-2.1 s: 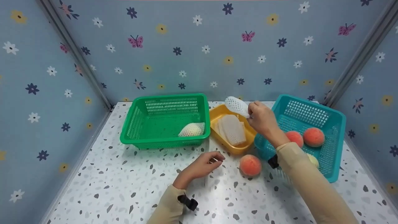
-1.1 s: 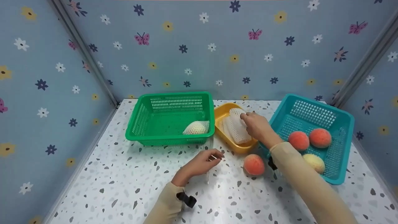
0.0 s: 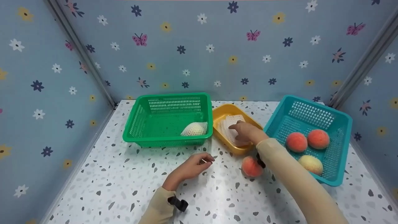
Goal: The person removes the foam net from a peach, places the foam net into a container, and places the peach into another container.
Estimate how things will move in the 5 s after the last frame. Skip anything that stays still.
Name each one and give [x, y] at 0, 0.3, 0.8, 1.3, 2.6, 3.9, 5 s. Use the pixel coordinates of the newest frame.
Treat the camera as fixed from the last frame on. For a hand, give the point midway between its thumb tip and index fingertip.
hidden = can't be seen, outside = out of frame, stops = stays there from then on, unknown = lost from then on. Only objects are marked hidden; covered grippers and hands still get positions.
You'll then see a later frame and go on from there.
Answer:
white foam net: [234, 126] [234, 126] [237, 126] [242, 125] stops
orange-red peach: [251, 166] [251, 166] [251, 166] [251, 166] [250, 167] [274, 141] [279, 140]
left hand: [208, 159] [210, 158] [220, 160] [229, 161] [226, 150] [231, 163] [218, 174]
right hand: [227, 131] [227, 130] [230, 127] [240, 128] [239, 163] [265, 139] [270, 138]

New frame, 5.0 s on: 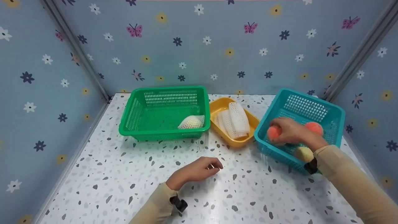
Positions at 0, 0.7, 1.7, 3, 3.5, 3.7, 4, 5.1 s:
white foam net: [192, 123] [192, 123] [192, 123] [192, 123] [192, 123] [192, 123] [197, 121] [198, 106]
orange-red peach with a yellow patch: [190, 123] [190, 123] [190, 123] [190, 123] [190, 123] [190, 123] [195, 122] [196, 108]
left hand: [216, 167] [218, 168] [218, 168] [197, 118] [192, 104] [193, 112] [194, 119] [192, 106]
right hand: [266, 131] [266, 131] [268, 132] [267, 142] [256, 154] [250, 161] [246, 165] [247, 171]

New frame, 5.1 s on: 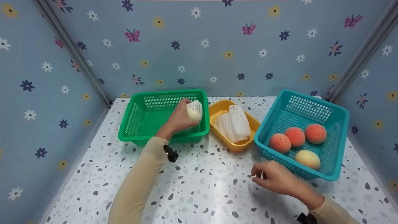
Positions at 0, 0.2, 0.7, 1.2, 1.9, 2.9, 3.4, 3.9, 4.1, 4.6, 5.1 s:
white foam net: [195, 111] [195, 108] [206, 115] [223, 135] [232, 152] [233, 156] [233, 156] [234, 160] [234, 159] [232, 160] [231, 162]
orange-red peach with a yellow patch: [194, 112] [195, 110] [205, 116] [222, 135] [231, 152] [232, 157] [232, 157] [233, 160] [233, 160] [232, 160] [228, 163]
left hand: [191, 110] [192, 107] [205, 115] [221, 134] [231, 150] [233, 154] [233, 154] [234, 153] [234, 152] [231, 154] [213, 158]
right hand: [247, 176] [249, 176] [252, 177] [251, 176] [252, 179] [252, 180] [253, 181] [253, 181] [254, 181] [253, 180] [243, 164]

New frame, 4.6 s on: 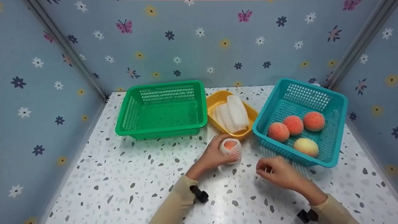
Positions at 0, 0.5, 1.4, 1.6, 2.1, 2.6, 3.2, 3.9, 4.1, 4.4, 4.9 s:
white foam net: [231, 150] [230, 152] [226, 152] [227, 152] [227, 152] [227, 151] [231, 148] [242, 133] [245, 123] [243, 109] [231, 97]
orange-red peach with a yellow patch: [231, 150] [227, 153] [227, 153] [227, 153] [227, 153] [226, 154] stops
left hand: [230, 144] [211, 149] [199, 156] [201, 156] [203, 151] [207, 147] [206, 146] [208, 141] [209, 141] [207, 139] [204, 139]
right hand: [252, 169] [242, 153] [224, 144] [224, 143] [226, 139] [231, 136] [240, 137] [254, 128] [256, 119] [253, 107] [238, 97]

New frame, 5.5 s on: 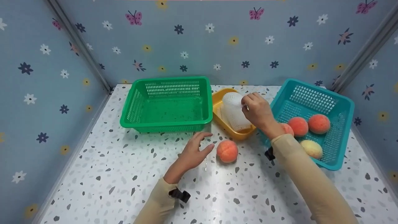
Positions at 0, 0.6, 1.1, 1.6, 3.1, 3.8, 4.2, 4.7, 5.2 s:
white foam net: [234, 105] [233, 112] [233, 111] [233, 111] [236, 113] stops
orange-red peach with a yellow patch: [227, 151] [227, 151] [227, 151] [227, 151] [227, 151] [225, 152] [224, 152] [236, 152] [274, 134]
left hand: [209, 137] [210, 136] [210, 134] [218, 131] [224, 130] [217, 135] [216, 136] [219, 137] [226, 143]
right hand: [238, 102] [230, 115] [226, 122] [229, 123] [242, 121] [217, 147] [217, 147] [228, 149] [266, 132]

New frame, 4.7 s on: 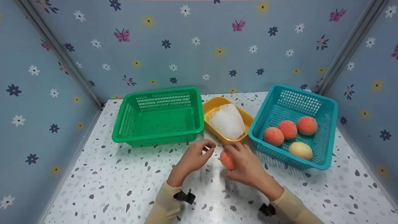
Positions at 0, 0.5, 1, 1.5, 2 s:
orange-red peach with a yellow patch: [229, 159] [264, 138] [291, 128] [303, 129] [304, 131]
left hand: [211, 145] [218, 151] [227, 156] [237, 163] [237, 165]
right hand: [221, 157] [255, 137] [284, 123] [294, 125] [297, 128]

